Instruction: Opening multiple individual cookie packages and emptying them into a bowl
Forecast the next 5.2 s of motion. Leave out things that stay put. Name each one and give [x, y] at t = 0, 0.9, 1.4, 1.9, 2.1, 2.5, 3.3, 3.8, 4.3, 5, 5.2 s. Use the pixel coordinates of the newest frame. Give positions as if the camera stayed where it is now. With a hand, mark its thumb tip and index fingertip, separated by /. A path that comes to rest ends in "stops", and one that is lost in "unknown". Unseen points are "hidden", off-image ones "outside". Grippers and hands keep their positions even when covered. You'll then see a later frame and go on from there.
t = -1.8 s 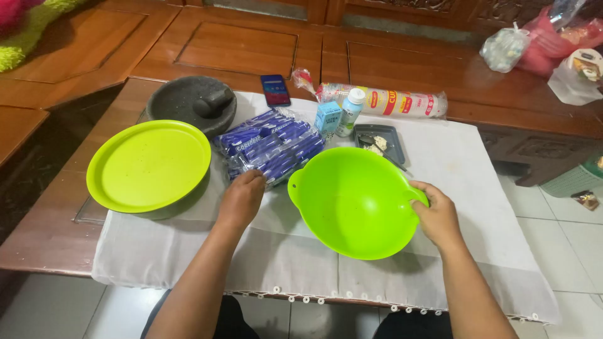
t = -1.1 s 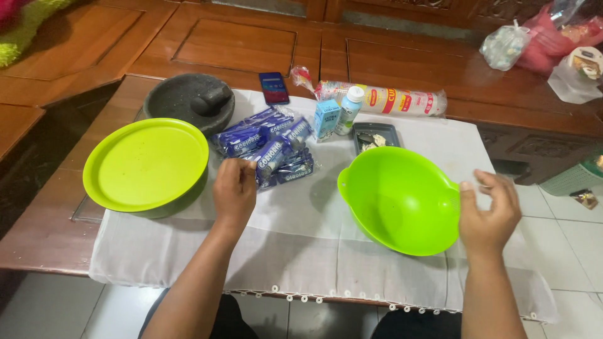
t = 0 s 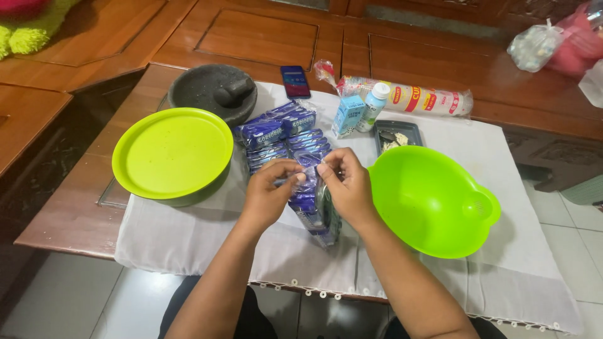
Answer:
clear bag of blue cookie packets: [314, 200] [305, 198] [314, 200] [312, 207] [313, 209] [313, 206] [312, 203] [313, 193] [317, 196] [346, 192] [344, 197]
left hand: [300, 177]/[301, 166] [273, 163]/[274, 167] [302, 183]/[317, 165] [300, 183]/[307, 193] [302, 191]/[301, 202] [284, 174]/[282, 191] [286, 159]/[290, 162] [297, 171]/[299, 163] [300, 171]/[303, 175] [291, 166]/[289, 155] [321, 209]/[303, 181]
right hand: [319, 165]/[324, 163] [325, 168]/[321, 174] [324, 172]/[325, 179] [312, 188]/[317, 188] [309, 190]/[319, 194] [329, 181]/[336, 193] [320, 180]/[324, 195] [317, 175]/[320, 164] [319, 172]/[326, 177] [388, 146]/[381, 155] [391, 149]/[382, 156]

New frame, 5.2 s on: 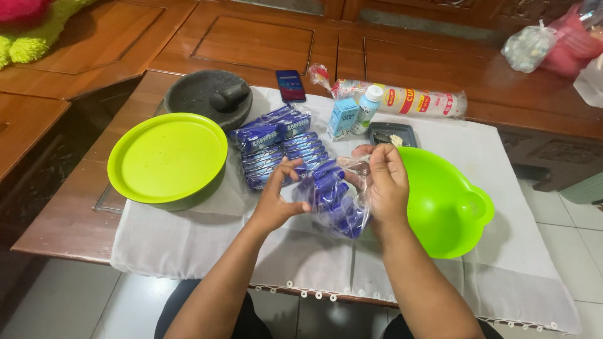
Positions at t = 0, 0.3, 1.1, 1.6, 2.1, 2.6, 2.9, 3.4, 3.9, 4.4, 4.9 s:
clear bag of blue cookie packets: [334, 198] [328, 213] [290, 209] [275, 223] [240, 224] stops
strip of blue cookie packets: hidden hidden [345, 190] [399, 141] [441, 112] [443, 95] [390, 133] [361, 157] [296, 165] [303, 197] [292, 189]
left hand: [315, 210]/[297, 182] [321, 213]/[317, 199] [301, 212]/[286, 181] [285, 200]/[274, 179] [328, 202]/[308, 158] [330, 106]/[328, 103] [292, 129]/[278, 91] [348, 192]/[327, 121] [278, 152]/[270, 140] [319, 226]/[325, 167] [311, 208]/[313, 191]
right hand: [382, 149]/[374, 156] [355, 164]/[370, 159] [362, 168]/[373, 167] [508, 128]/[483, 124] [571, 130]/[518, 115] outside/[565, 131] [531, 150]/[490, 139] [409, 153]/[403, 148] [369, 199]/[366, 175] [327, 221]/[324, 186] [377, 219]/[375, 188]

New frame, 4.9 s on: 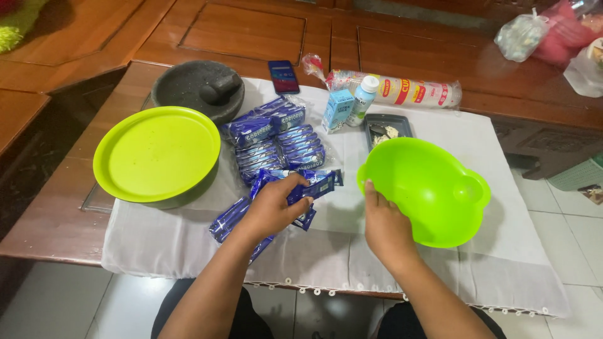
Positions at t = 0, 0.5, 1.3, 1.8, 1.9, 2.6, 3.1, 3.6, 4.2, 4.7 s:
lime green plastic bowl: [423, 192] [457, 184] stops
strip of blue cookie packets: [287, 186] [289, 190] [277, 189] [271, 187] [270, 187] [274, 191] [290, 184] [280, 185] [269, 187] [270, 185]
blue cookie packet: hidden hidden hidden [370, 199] [370, 197] [403, 195] stops
left hand: [307, 205]/[309, 187] [338, 207]/[344, 199] [334, 219]/[338, 215] [327, 193]/[328, 192] [327, 196]/[328, 194] [336, 216]/[339, 180] [295, 203]/[303, 184] [311, 209]/[317, 199] [326, 223]/[329, 217] [328, 216]/[334, 212]
right hand: [373, 215]/[371, 183] [411, 199]/[407, 173] [342, 217]/[343, 218] [356, 201]/[355, 194] [356, 201]/[356, 190] [349, 204]/[346, 195] [378, 191]/[377, 187] [374, 193]/[385, 178] [337, 223]/[346, 215] [343, 211]/[341, 217]

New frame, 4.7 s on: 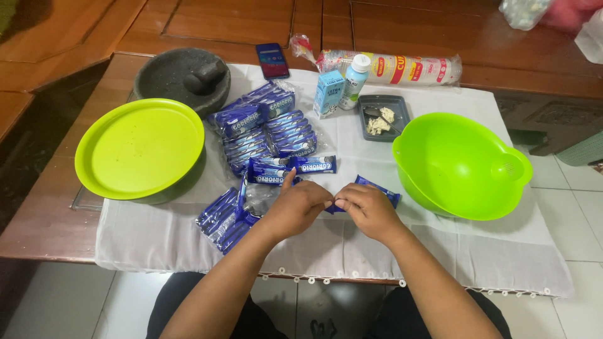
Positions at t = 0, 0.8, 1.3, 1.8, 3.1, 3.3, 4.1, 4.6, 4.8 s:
blue cookie packet: hidden [345, 205] [363, 185] [372, 176] stops
blue cookie packet: hidden hidden hidden hidden hidden hidden [334, 210] [359, 192] [355, 193]
left hand: [323, 206]/[329, 202] [324, 208]/[327, 205] [311, 185]/[319, 185] [333, 201]/[337, 172] [310, 211]/[317, 200] [321, 212]/[324, 207] [318, 219]/[321, 202] [305, 195]/[303, 194] [307, 196]/[313, 198]
right hand: [337, 200]/[336, 206] [336, 212]/[335, 206] [360, 194]/[363, 182] [332, 199]/[334, 196] [336, 209]/[332, 204] [332, 211]/[330, 206] [330, 211]/[329, 208] [356, 206]/[356, 198] [359, 197]/[354, 194]

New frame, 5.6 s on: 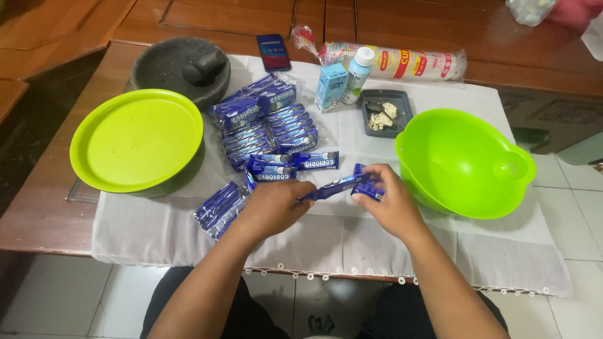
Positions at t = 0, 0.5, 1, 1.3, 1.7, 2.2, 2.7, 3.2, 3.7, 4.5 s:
strip of blue cookie packets: [269, 172] [271, 175] [272, 175] [271, 175] [269, 166] [273, 173] [276, 166] [278, 168] [278, 168] [286, 168]
blue cookie packet: hidden hidden [343, 210] [342, 207] [361, 193] [362, 197] [375, 199] [389, 201] [389, 201] hidden
blue cookie packet: hidden hidden hidden hidden hidden hidden hidden hidden [343, 208] [363, 197]
left hand: [306, 206]/[313, 192] [324, 213]/[329, 210] [322, 213]/[322, 207] [321, 206]/[323, 202] [302, 192]/[305, 186] [311, 214]/[329, 174] [306, 197]/[307, 195] [321, 210]/[326, 208] [325, 212]/[328, 201] [291, 182]/[288, 175]
right hand: [355, 201]/[365, 172] [335, 211]/[335, 212] [340, 205]/[341, 207] [337, 198]/[338, 204] [358, 191]/[360, 190] [339, 210]/[342, 181] [359, 199]/[359, 191] [338, 212]/[334, 209] [340, 203]/[336, 203] [367, 190]/[366, 186]

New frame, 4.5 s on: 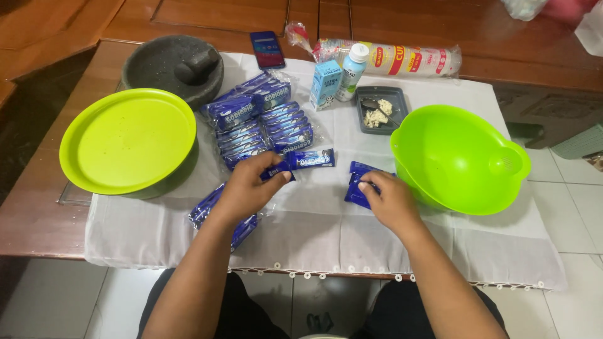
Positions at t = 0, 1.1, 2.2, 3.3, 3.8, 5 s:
strip of blue cookie packets: [281, 165] [282, 166] [271, 171] [274, 171] [267, 174] [293, 167]
blue cookie packet: hidden hidden hidden [350, 206] [349, 200] [386, 204]
left hand: [287, 179]/[283, 173] [311, 202]/[310, 189] [325, 207]/[326, 214] [298, 191]/[299, 185] [309, 201]/[314, 178] [316, 208]/[316, 206]
right hand: [363, 186]/[362, 182] [345, 199]/[349, 183] [332, 209]/[330, 208] [345, 216]/[347, 201] [339, 218]/[347, 185] [330, 208]/[334, 202]

